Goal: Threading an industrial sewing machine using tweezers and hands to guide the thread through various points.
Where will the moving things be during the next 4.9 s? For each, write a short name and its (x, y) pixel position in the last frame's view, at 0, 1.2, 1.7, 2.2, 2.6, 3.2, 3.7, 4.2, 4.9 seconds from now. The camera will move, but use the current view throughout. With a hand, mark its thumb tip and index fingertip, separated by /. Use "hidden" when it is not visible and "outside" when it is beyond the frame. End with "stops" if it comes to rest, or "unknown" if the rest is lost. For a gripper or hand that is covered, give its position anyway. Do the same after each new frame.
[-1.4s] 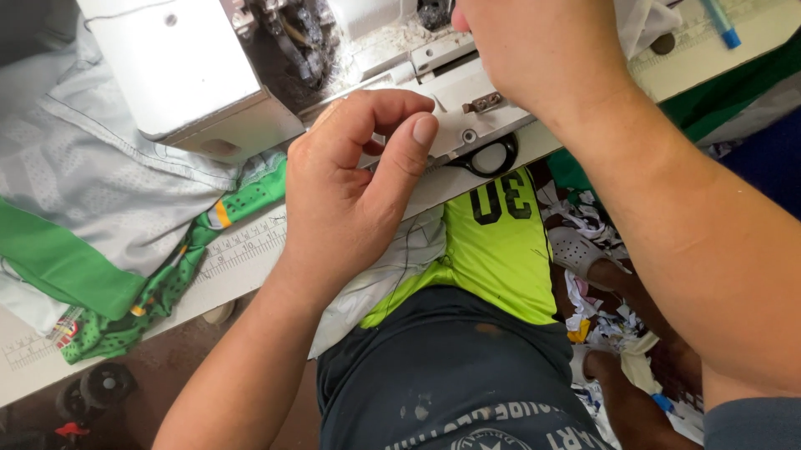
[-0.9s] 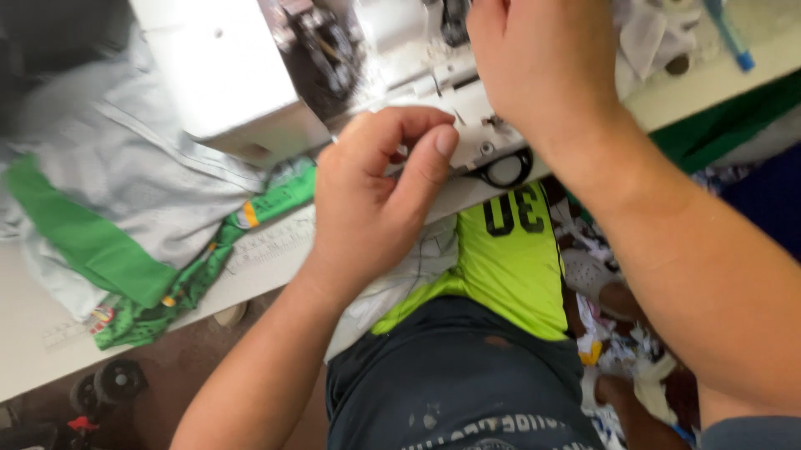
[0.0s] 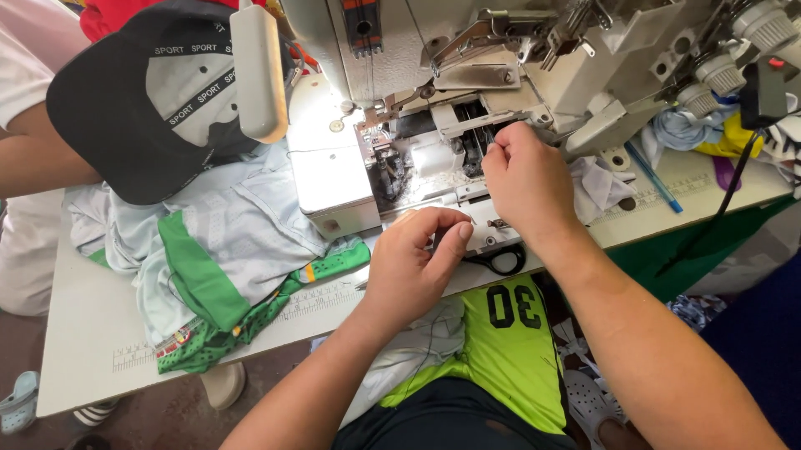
metal tweezers: (482, 150) (494, 179) (491, 179) (489, 180) (488, 180) (486, 181) (488, 182) (490, 183) (500, 186)
right hand: (494, 149)/(495, 146) (498, 150)/(484, 153) (495, 147)/(482, 149) (493, 150)/(481, 153) (490, 151)/(479, 152) (489, 152)/(477, 154) (488, 150)/(479, 155) (490, 156)/(480, 159) (504, 154)/(489, 161)

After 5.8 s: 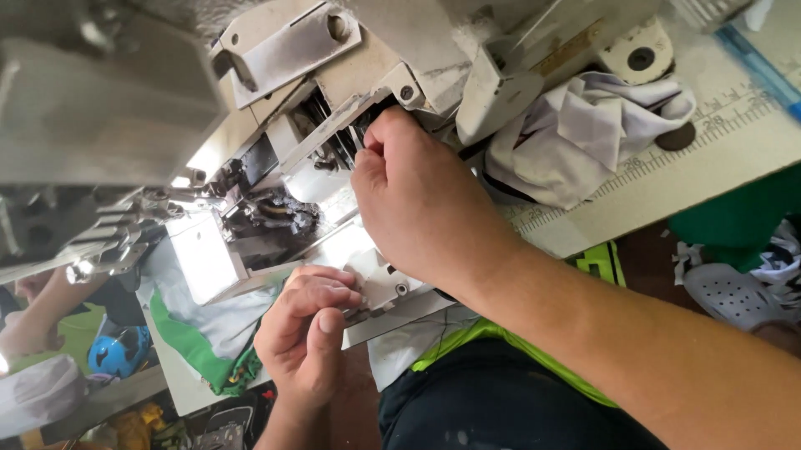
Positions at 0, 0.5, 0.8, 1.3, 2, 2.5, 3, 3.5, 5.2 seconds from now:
metal tweezers: (357, 140) (366, 139) (364, 143) (416, 209) (543, 327) (538, 308) (535, 295) (532, 285) (560, 291)
left hand: (330, 315)/(347, 303) (336, 304)/(351, 297) (333, 311)/(348, 300) (336, 321)/(348, 309) (348, 320)/(352, 310) (354, 318)/(354, 308) (358, 319)/(357, 300) (282, 253)/(351, 313) (301, 367)/(309, 347)
right hand: (370, 151)/(371, 172) (373, 152)/(375, 173) (370, 158)/(369, 142) (446, 252)/(440, 210) (568, 334)/(548, 304) (542, 304)/(532, 283) (550, 296)/(539, 277) (546, 301)/(535, 283) (566, 304)/(560, 304)

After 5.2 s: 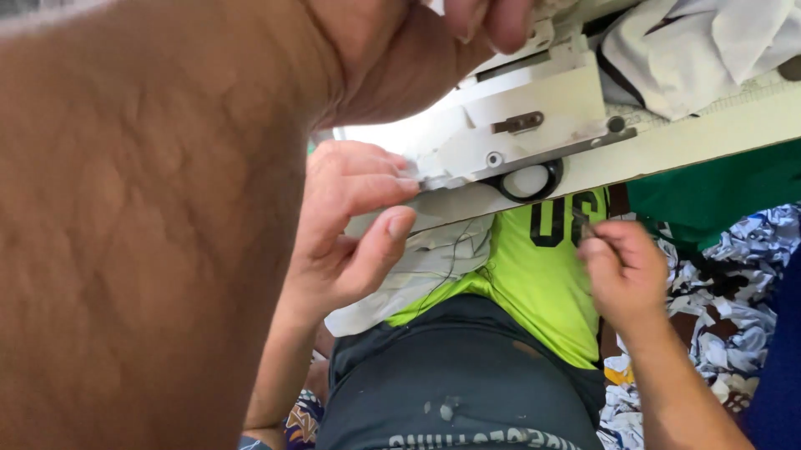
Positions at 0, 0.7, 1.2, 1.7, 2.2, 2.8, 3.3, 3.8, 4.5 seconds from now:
metal tweezers: (588, 231) hidden hidden hidden outside outside outside outside outside
left hand: (404, 215)/(412, 194) (347, 240)/(348, 207) (319, 256)/(332, 224) (319, 245)/(337, 217) (353, 234)/(372, 213) (363, 228)/(380, 211) (356, 229)/(376, 211) (335, 234)/(361, 214) (347, 239)/(366, 216)

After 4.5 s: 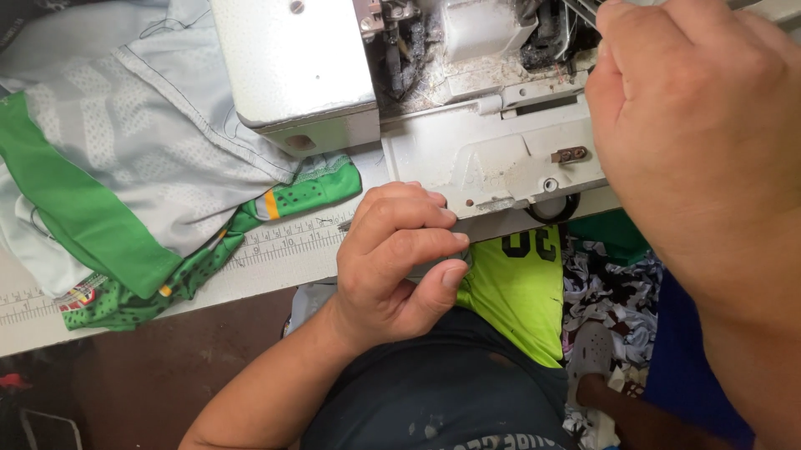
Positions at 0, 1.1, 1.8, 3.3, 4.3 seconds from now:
metal tweezers: (583, 11) (535, 103) (515, 79) (513, 66) (514, 68)
right hand: (629, 37)/(606, 26) (552, 67)/(546, 62) (544, 47)/(527, 39) (551, 32)/(540, 22) (552, 35)/(534, 26)

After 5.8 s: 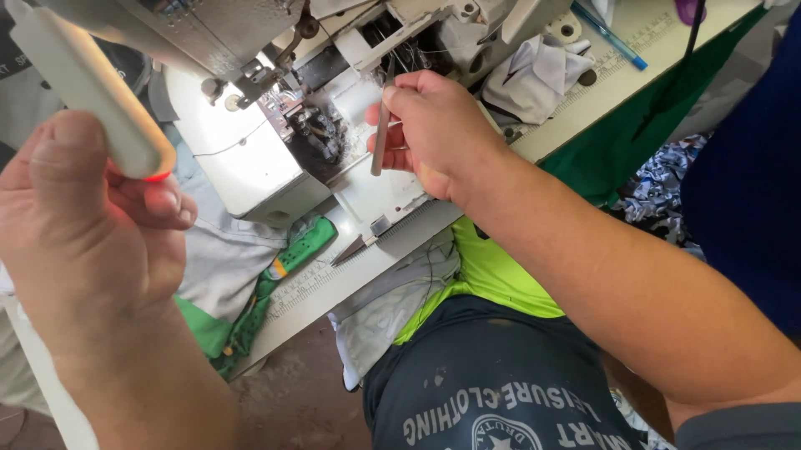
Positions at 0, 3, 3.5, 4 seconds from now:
metal tweezers: (382, 122) (411, 52) (404, 44) (404, 45)
white sewing lamp: (93, 87) hidden (108, 186) (72, 103)
right hand: (392, 93)/(387, 92) (453, 35)/(412, 32) (442, 44)/(423, 38) (434, 45)/(418, 35)

